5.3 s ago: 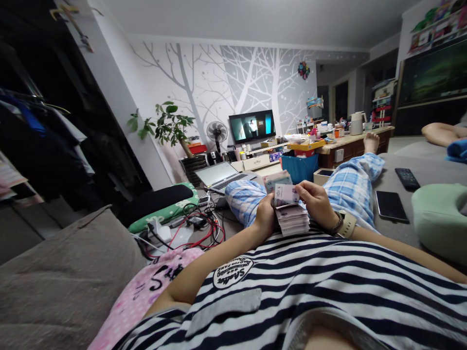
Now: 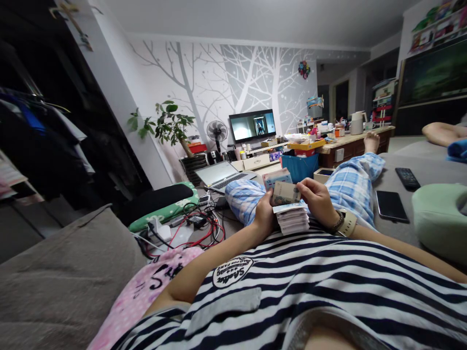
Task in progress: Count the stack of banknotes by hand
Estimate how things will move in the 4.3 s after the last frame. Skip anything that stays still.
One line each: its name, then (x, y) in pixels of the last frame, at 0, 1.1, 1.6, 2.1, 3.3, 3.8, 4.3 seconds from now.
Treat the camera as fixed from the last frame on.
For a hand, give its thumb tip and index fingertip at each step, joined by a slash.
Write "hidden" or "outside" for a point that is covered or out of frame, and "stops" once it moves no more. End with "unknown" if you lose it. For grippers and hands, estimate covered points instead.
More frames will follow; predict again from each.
left hand: (274, 183)/(283, 183) (276, 187)/(284, 186) (281, 191)/(284, 189) (276, 184)/(283, 185) (280, 190)/(284, 189) unknown

